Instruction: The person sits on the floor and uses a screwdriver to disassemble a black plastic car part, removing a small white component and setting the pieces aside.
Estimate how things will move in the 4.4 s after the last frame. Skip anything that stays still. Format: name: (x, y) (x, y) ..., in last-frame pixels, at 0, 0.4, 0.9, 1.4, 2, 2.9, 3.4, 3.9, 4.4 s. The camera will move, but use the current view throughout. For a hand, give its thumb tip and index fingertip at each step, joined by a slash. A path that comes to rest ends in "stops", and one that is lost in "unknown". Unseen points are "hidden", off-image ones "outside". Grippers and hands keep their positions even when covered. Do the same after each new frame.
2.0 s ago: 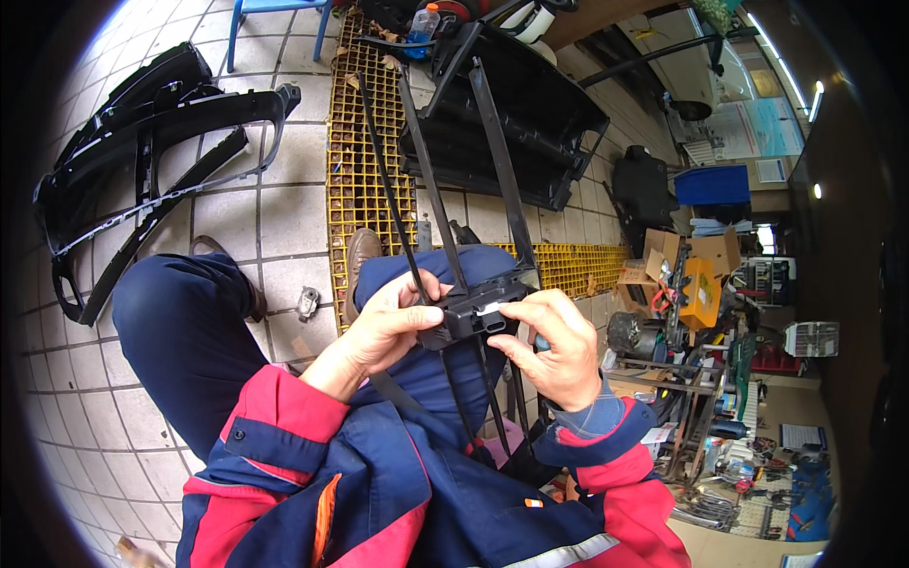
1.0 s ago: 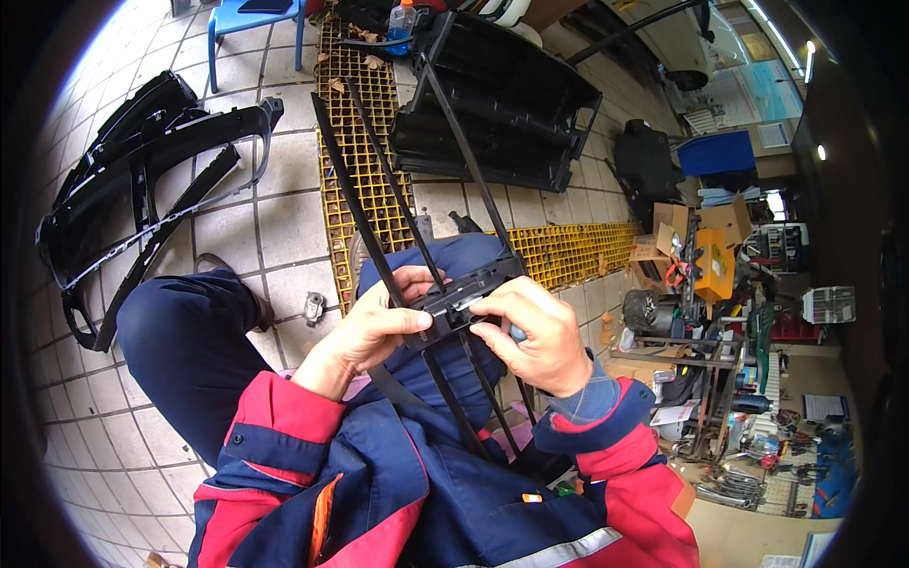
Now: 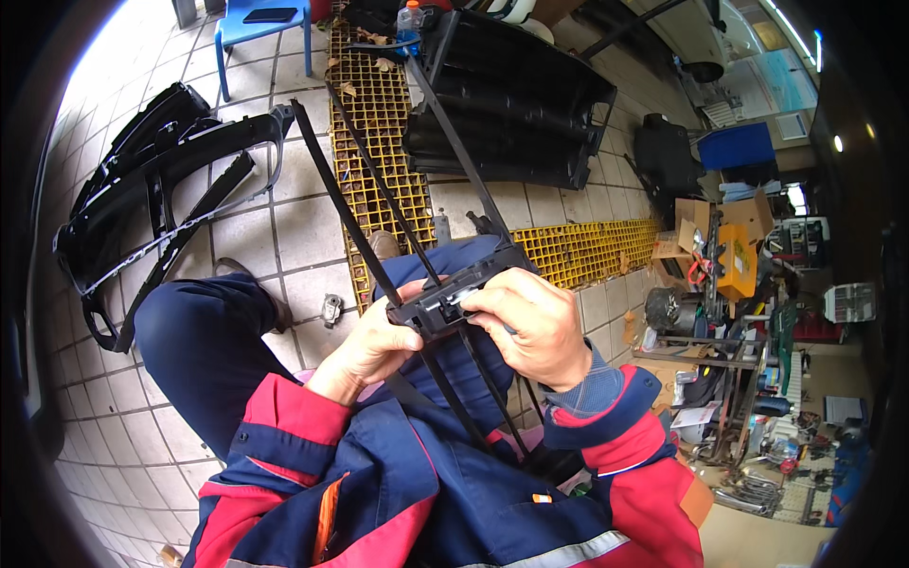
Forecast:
black plastic slatted grille shutter assembly: (449, 300) (430, 297) (443, 307) (444, 310) (464, 297) (454, 297) (449, 297) (453, 302) (457, 303)
green-handled screwdriver: hidden hidden hidden hidden (653, 314) (535, 312) (500, 322) (515, 322) (544, 313)
left hand: (415, 342)/(442, 284) (397, 316)/(442, 272) (409, 323)/(436, 288) (408, 326)/(435, 289) (403, 306)/(429, 283) (417, 300)/(434, 280) (416, 300)/(442, 277) (421, 309)/(440, 283) (427, 316)/(441, 284)
right hand: (478, 316)/(474, 302) (462, 310)/(453, 294) (477, 320)/(471, 313) (477, 320)/(471, 313) (795, 289)/(776, 267) (488, 321)/(480, 284) (469, 307)/(470, 293) (476, 319)/(472, 301) (484, 324)/(475, 311)

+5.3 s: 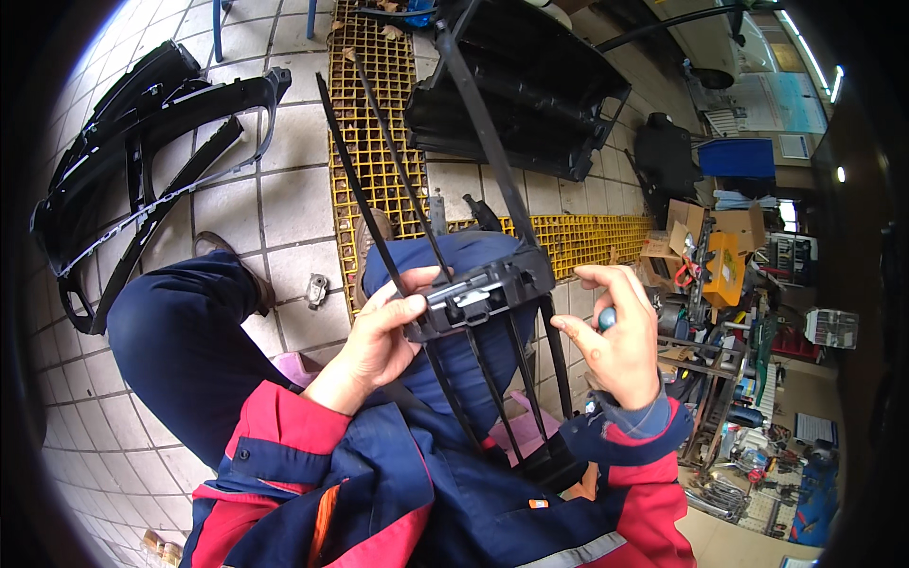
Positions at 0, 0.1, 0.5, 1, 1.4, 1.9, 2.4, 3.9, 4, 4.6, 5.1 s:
black plastic slatted grille shutter assembly: (473, 297) (468, 287) (467, 270) (464, 259) (461, 260) (472, 270) (473, 275) (437, 96) (439, 103) (419, 95) (421, 97)
green-handled screwdriver: (605, 319) (594, 315) (571, 297) (584, 285) (588, 287) (586, 284) (589, 283) (425, 195) (426, 194) (409, 207) (392, 216)
left hand: (417, 301)/(440, 273) (408, 290)/(433, 268) (403, 282)/(424, 255) (391, 261)/(438, 244) (389, 263)/(443, 248) (402, 300)/(448, 239) (401, 320)/(454, 237) (372, 172)/(358, 41) (360, 167)/(340, 68) (392, 155)/(371, 117) (402, 198)/(379, 122)
right hand: (556, 323)/(579, 276) (546, 329)/(566, 274) (540, 302)/(542, 265) (559, 299)/(544, 248) (544, 299)/(540, 235) (551, 296)/(543, 237) (552, 294)/(544, 236) (474, 108)/(455, 90) (475, 111)/(455, 95) (451, 101)/(417, 101) (475, 99)/(414, 88)

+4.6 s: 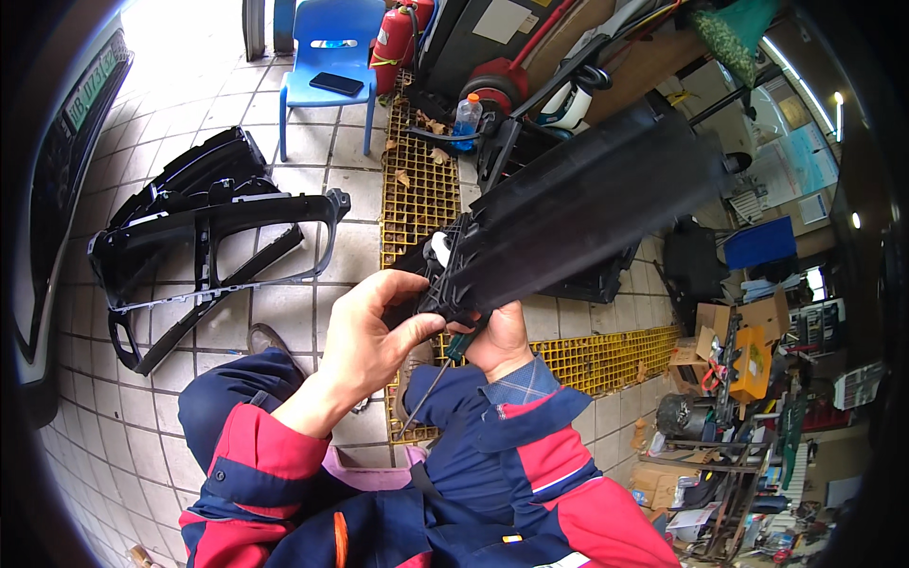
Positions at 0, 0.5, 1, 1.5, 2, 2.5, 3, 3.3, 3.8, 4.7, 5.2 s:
black plastic slatted grille shutter assembly: (462, 267) (463, 272) (457, 273) (456, 287) (452, 275) (473, 277) (456, 282) (451, 287) (484, 276) (460, 285) (449, 277)
green-handled screwdriver: (450, 356) (437, 364) (422, 372) (441, 371) (459, 370) (476, 369) (452, 354) (440, 345) (449, 331) (430, 347) (420, 357)
left hand: (439, 324)/(424, 288) (445, 359)/(430, 301) (445, 334)/(417, 294) (451, 339)/(416, 312) (447, 331)/(416, 300) (451, 355)/(451, 296) (431, 320)/(419, 261) (430, 315)/(418, 265) (417, 312)/(410, 282) (432, 329)/(423, 298) (416, 310)/(407, 279)
right hand: (487, 268)/(460, 265) (506, 270)/(458, 252) (488, 276)/(443, 260) (494, 284)/(462, 262) (492, 267)/(443, 257) (521, 282)/(459, 259) (494, 262)/(444, 262) (488, 261)/(438, 266) (511, 268)/(472, 256) (497, 263)/(459, 269) (491, 260)/(462, 242)

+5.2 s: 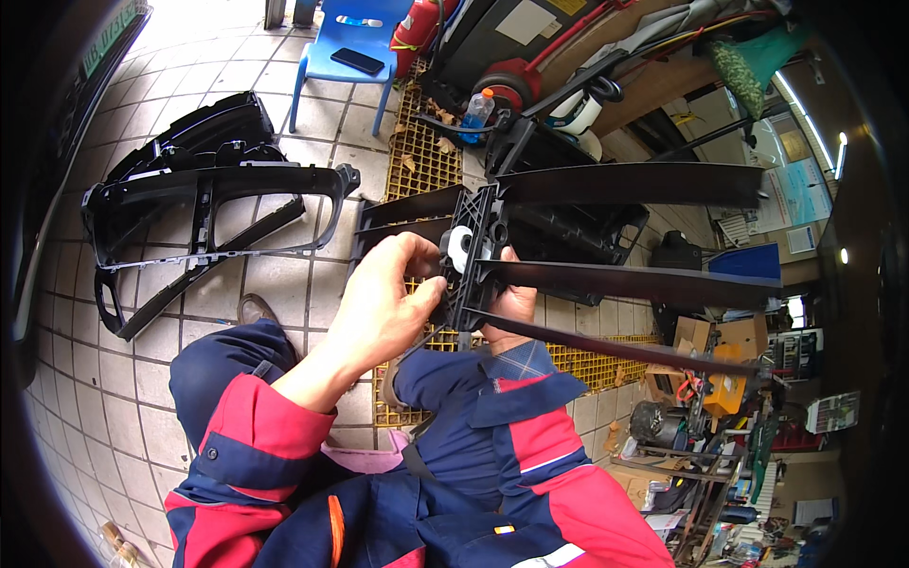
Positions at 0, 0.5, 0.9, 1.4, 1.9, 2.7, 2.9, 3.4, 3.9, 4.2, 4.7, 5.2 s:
black plastic slatted grille shutter assembly: (470, 258) (470, 261) (469, 272) (457, 282) (457, 287) (477, 259) (497, 282) (508, 393) (503, 419) (495, 436) (493, 435) (487, 433)
green-handled screwdriver: (430, 335) hidden hidden hidden (441, 359) (562, 320) (615, 330) (618, 439) (567, 464) (559, 472) (546, 485) (534, 498)
left hand: (437, 287)/(431, 256) (455, 304)/(443, 265) (454, 289)/(440, 257) (447, 256)/(439, 250) (447, 257)/(426, 258) (483, 287)/(459, 247) (506, 313)/(480, 283) (521, 424)/(496, 385) (504, 441)/(491, 400) (495, 460)/(478, 424) stops
right hand: (510, 247)/(482, 228) (502, 251)/(489, 229) (503, 266)/(486, 233) (487, 267)/(459, 247) (483, 253)/(454, 249) (531, 277)/(524, 244) (571, 334)/(562, 287) (566, 469)/(577, 398) (519, 479)/(538, 425) (506, 495)/(538, 441) (515, 479)/(537, 437) (528, 462)/(527, 443)

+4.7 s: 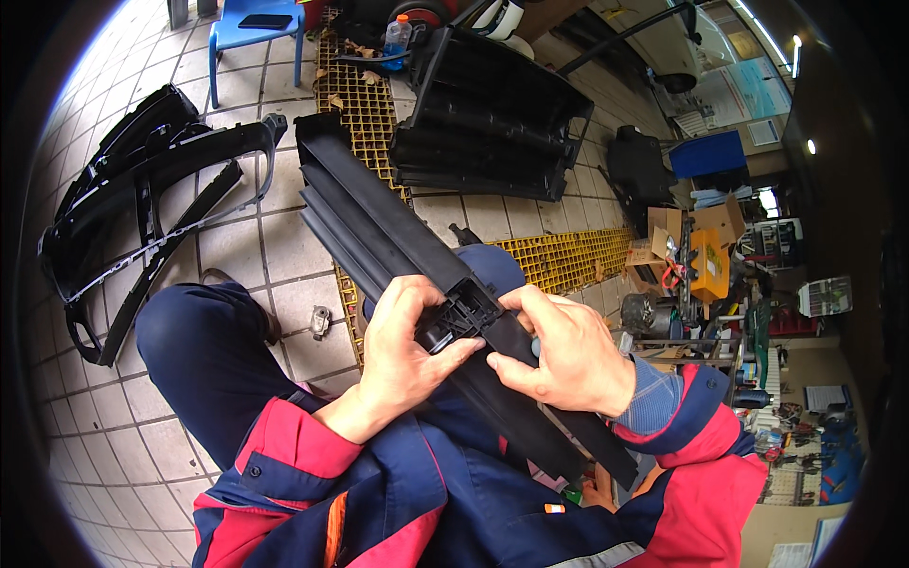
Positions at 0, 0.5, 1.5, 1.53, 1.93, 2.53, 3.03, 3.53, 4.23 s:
black plastic slatted grille shutter assembly: (459, 315) (453, 316) (433, 293) (432, 290) (422, 270) (432, 292) (435, 286) (430, 288) (442, 285)
green-handled screwdriver: (534, 363) (523, 381) (539, 364) (540, 362) (551, 331) (686, 208) (656, 271) (555, 236) (554, 206)
left hand: (471, 345)/(437, 305) (472, 341)/(437, 301) (438, 307)/(419, 281) (437, 305)/(418, 277) (439, 293)/(414, 252) (450, 316)/(420, 273) (449, 312)/(423, 270) (454, 315)/(422, 274) (448, 316)/(433, 258)
right hand: (495, 361)/(507, 306) (504, 336)/(501, 320) (449, 285)/(474, 311) (447, 280)/(475, 308) (452, 272)/(467, 270) (808, 185)/(748, 134) (813, 215)/(748, 209) (686, 164)/(652, 172) (587, 165)/(609, 131)

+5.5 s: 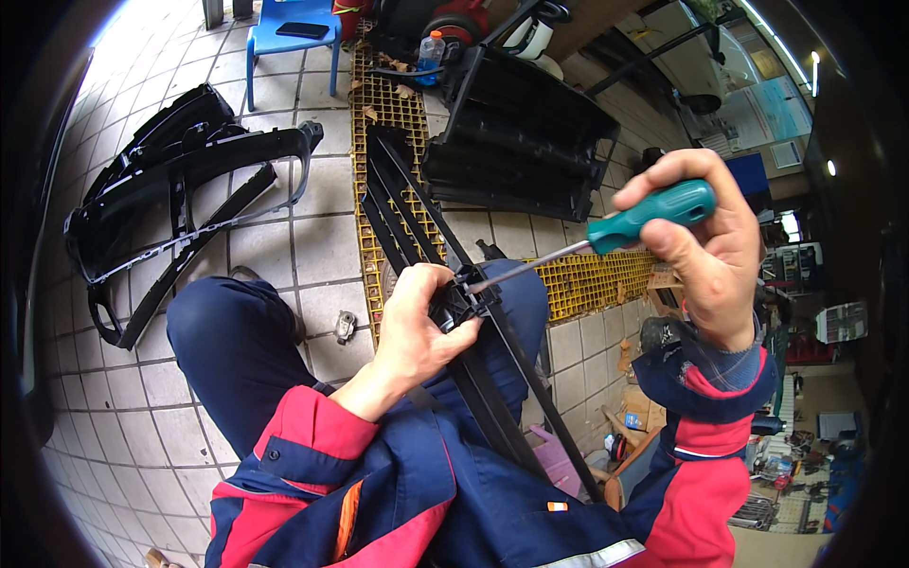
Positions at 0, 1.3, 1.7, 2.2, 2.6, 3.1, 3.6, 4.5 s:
green-handled screwdriver: (592, 241) (581, 250) (588, 234) (521, 279) (511, 277) (538, 317) stops
left hand: (467, 319)/(447, 281) (485, 334)/(456, 298) (482, 334)/(456, 294) (479, 333)/(455, 288) (467, 327)/(446, 303) (465, 320)/(446, 280) (469, 324)/(446, 284) (445, 335)/(420, 290)
right hand: (644, 224)/(651, 174) (603, 199)/(624, 194) (619, 178)/(619, 180) (479, 288)/(484, 270) (478, 293)/(473, 279) (475, 284)/(473, 273) (476, 284)/(472, 272) (488, 281)/(477, 272)

